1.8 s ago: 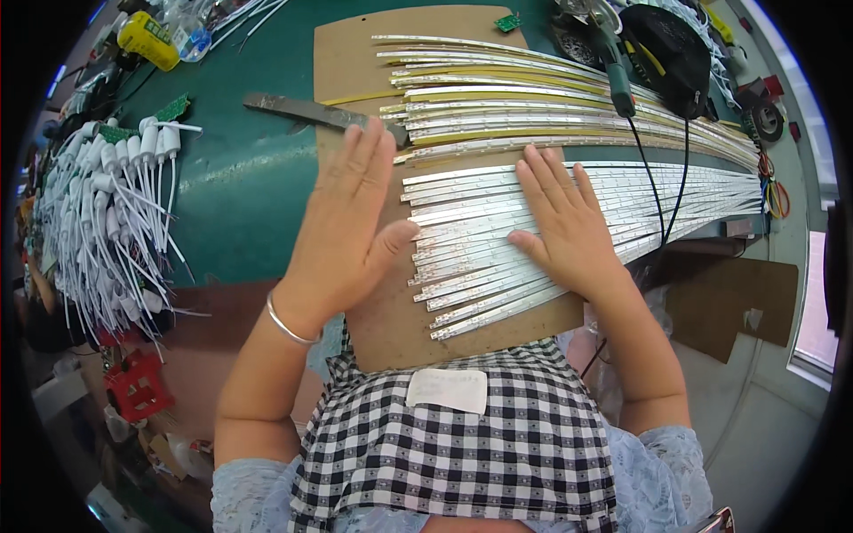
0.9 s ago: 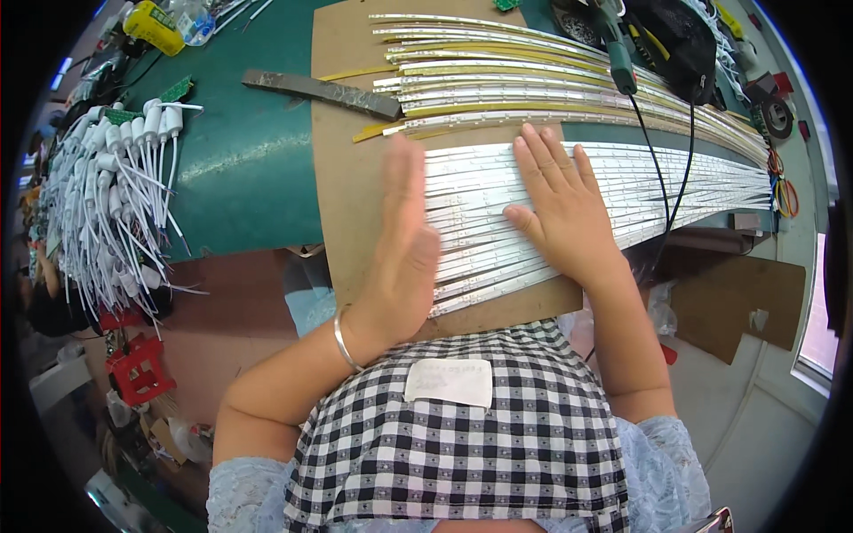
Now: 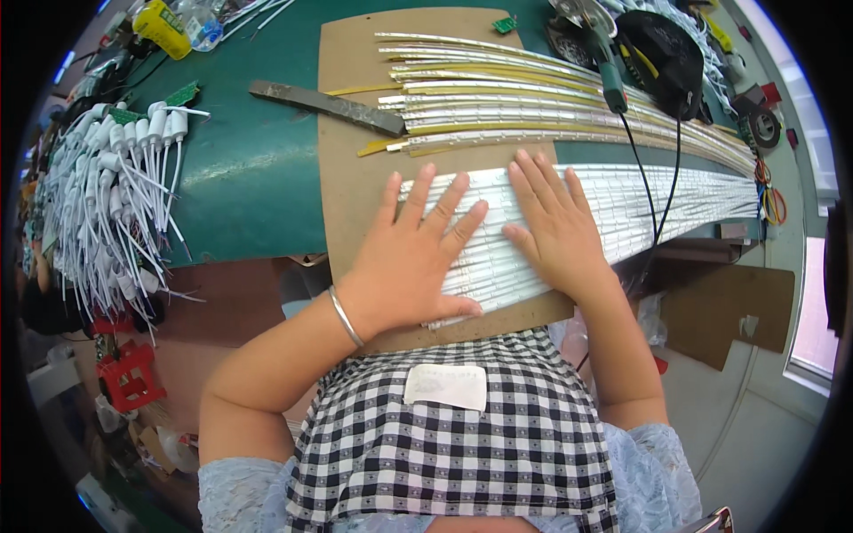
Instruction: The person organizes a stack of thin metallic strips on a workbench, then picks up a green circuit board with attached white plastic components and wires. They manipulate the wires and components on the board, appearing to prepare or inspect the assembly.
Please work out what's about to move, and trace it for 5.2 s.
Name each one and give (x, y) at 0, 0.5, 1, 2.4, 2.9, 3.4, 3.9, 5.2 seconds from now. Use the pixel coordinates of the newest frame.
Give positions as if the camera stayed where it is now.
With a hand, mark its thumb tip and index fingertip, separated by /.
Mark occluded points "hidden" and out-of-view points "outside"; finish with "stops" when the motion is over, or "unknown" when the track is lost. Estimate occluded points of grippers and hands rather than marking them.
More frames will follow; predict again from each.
bunch of thin silver-white metallic strips: (553, 229) (546, 227) (556, 227) (567, 233) (580, 226) (595, 223) stops
long dark flat metal bar: (329, 105) (321, 100) (440, 103) (577, 195) (566, 255) (544, 182) (533, 166) (506, 238)
right hand: (505, 226)/(517, 167) (345, 111)/(355, 80) (422, 112)/(455, 98) (557, 190)/(566, 172) (541, 252)/(555, 235) (521, 176)/(539, 160) (514, 154)/(532, 148) (489, 245)/(514, 232)

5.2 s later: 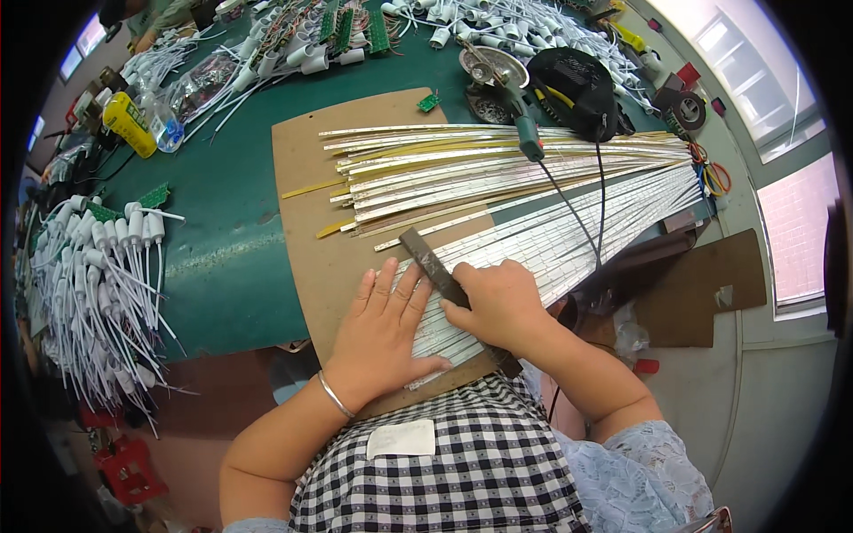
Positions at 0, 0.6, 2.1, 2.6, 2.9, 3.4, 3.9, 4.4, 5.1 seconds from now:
long dark flat metal bar: (460, 296) (448, 304) (469, 264) (472, 258) (474, 270) (489, 271) (488, 274) hidden hidden
green circuit board with white sockets and wires: hidden hidden hidden hidden hidden (110, 201) (82, 226) (226, 211) (197, 274)
single thin metallic strip with yellow backing: (490, 209) (451, 208) hidden hidden (433, 229) stops
left hand: (447, 363)/(423, 278) (435, 362)/(409, 282) (461, 333)/(430, 264) (478, 301)/(422, 249) (404, 324)/(359, 261) (135, 188)/(131, 180) (72, 186)/(75, 192) (287, 290)/(267, 270) (207, 270)/(151, 234)
right hand: (447, 305)/(467, 289) (467, 215)/(467, 211) (476, 285)/(467, 247) (462, 281)/(462, 245) (461, 287)/(460, 249) (479, 293)/(479, 254) (479, 291)/(479, 259) (239, 220)/(243, 210) (191, 323)/(175, 258)

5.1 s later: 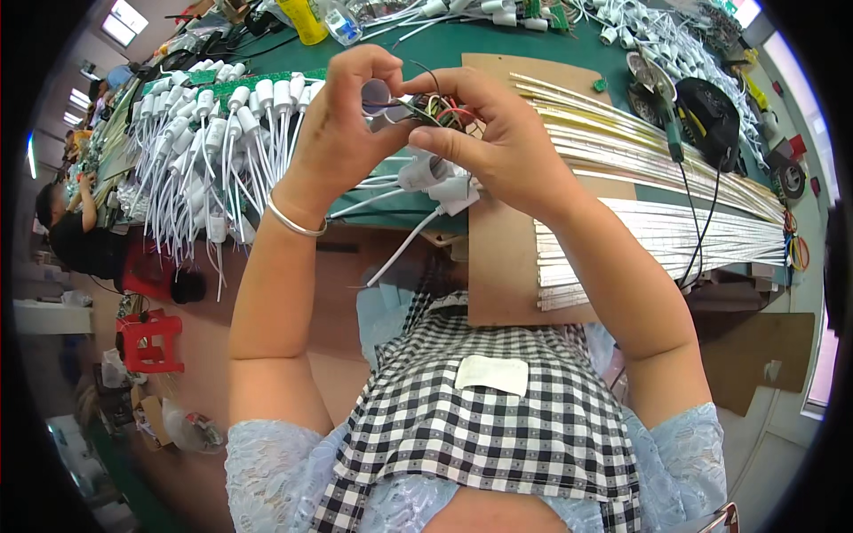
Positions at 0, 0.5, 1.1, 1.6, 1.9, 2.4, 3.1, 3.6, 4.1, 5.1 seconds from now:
green circuit board with white sockets and wires: (429, 117) (437, 131) (429, 235) (439, 231) (443, 226) (445, 236) (463, 213) (470, 215) (474, 197) (471, 226)
left hand: (422, 125)/(402, 63) (438, 147)/(434, 116) (389, 224)/(389, 226) (391, 235)/(390, 243) (395, 235)/(397, 240) (398, 241)/(399, 250) (412, 214)/(407, 219) (452, 227)/(444, 221) (437, 235)/(435, 208) (447, 256)/(439, 238)
right hand: (412, 150)/(410, 96) (418, 146)/(466, 129) (458, 250)/(425, 218) (478, 242)/(469, 233) (498, 242)/(491, 231) (482, 248)/(457, 222) (586, 175)/(588, 166) (470, 256)/(472, 236) (453, 260)/(452, 248) (517, 278)/(502, 259)

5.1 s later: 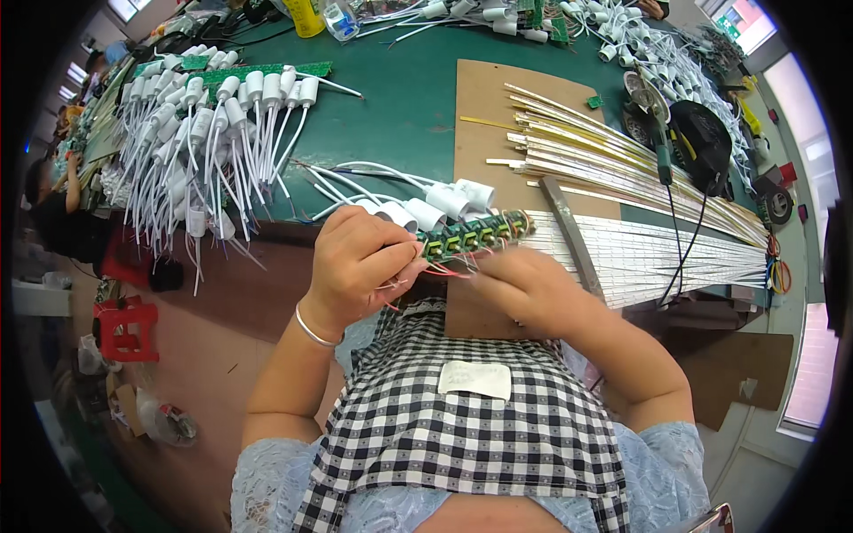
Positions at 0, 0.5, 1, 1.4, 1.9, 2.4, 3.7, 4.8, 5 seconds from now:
green circuit board with white sockets and wires: (450, 239) (457, 243) (469, 248) (474, 247) (450, 286) (457, 258) (418, 292) (412, 254) (418, 251)
left hand: (425, 267)/(417, 249) (432, 290)/(430, 263) (431, 267)/(447, 253) (423, 262)/(435, 251) (396, 288)/(407, 286) (391, 264)/(398, 259) (363, 284)/(375, 289) (355, 258)/(349, 244) (360, 256)/(367, 240)
right hand: (494, 292)/(480, 273) (463, 280)/(461, 270) (474, 322)/(462, 300) (501, 370)/(498, 356) (510, 322)/(465, 261) (537, 305)/(534, 290) (517, 284)/(516, 275) (525, 262)/(503, 243) (551, 256)/(536, 248)

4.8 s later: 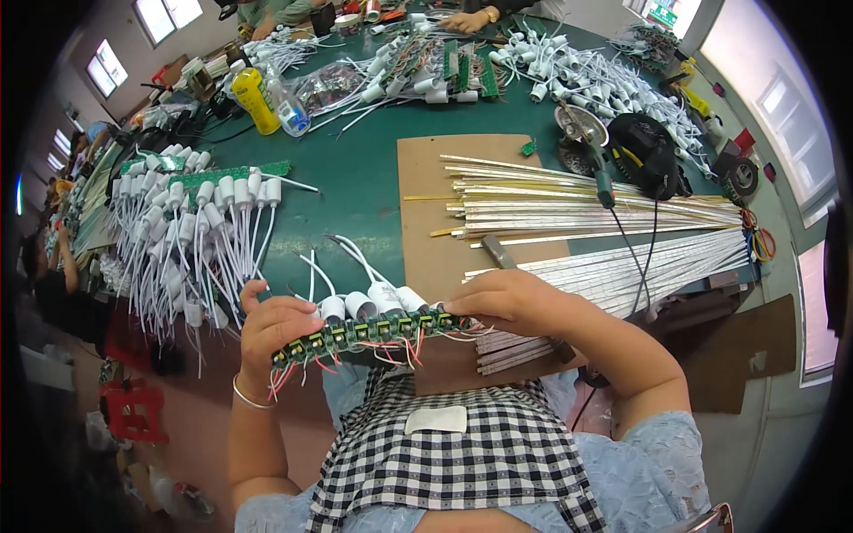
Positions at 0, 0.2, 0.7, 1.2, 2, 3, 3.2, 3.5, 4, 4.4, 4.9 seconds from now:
green circuit board with white sockets and wires: (371, 330) (376, 327) (388, 272) (407, 262) (423, 252) (423, 252) (420, 252) (418, 255) stops
left hand: (325, 339)/(318, 329) (329, 337)/(332, 323) (358, 287)/(361, 269) (377, 267)/(376, 256) (388, 254)/(388, 244) (381, 255)/(381, 244) (377, 255)/(377, 245) (377, 257)/(379, 247) (379, 263)/(382, 249) (373, 260)/(376, 245) (372, 258)/(373, 246)
right hand: (475, 319)/(449, 307) (499, 308)/(483, 304) (439, 292)/(441, 267) (448, 261)/(444, 229) (446, 258)/(449, 238) (486, 255)/(479, 247) (501, 244)/(495, 213) (463, 268)/(467, 257) (458, 264)/(465, 249) (511, 247)/(506, 237) (523, 247)/(523, 235)

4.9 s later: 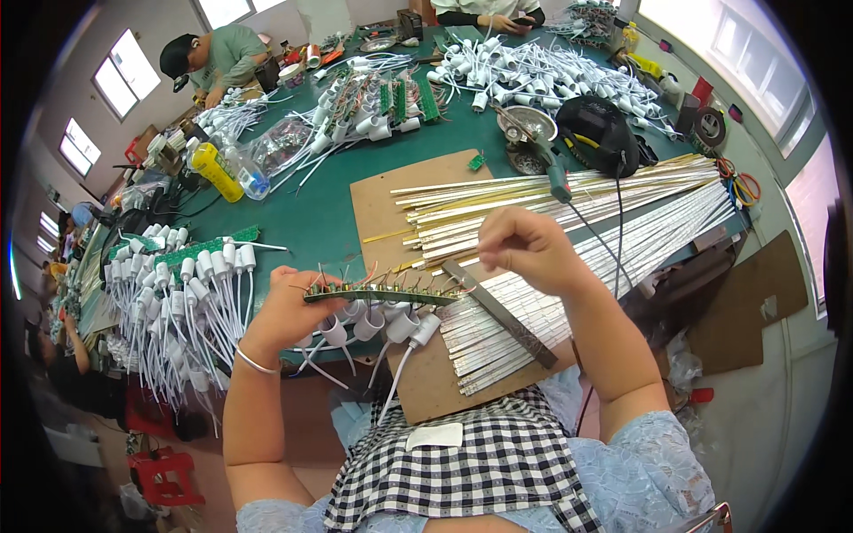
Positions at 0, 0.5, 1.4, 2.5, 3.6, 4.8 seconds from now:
green circuit board with white sockets and wires: (380, 296) (384, 294) (376, 295) (389, 287) (371, 242) (388, 252)
left hand: (341, 304)/(340, 292) (340, 305)/(341, 292) (344, 303)/(345, 292) (353, 304)/(354, 288) (343, 241)/(345, 231) (338, 254)/(349, 242)
right hand: (474, 267)/(472, 255) (470, 289)/(473, 282) (390, 282)/(394, 264) (337, 234)/(335, 227) (402, 234)/(401, 232) (342, 263)/(339, 253)

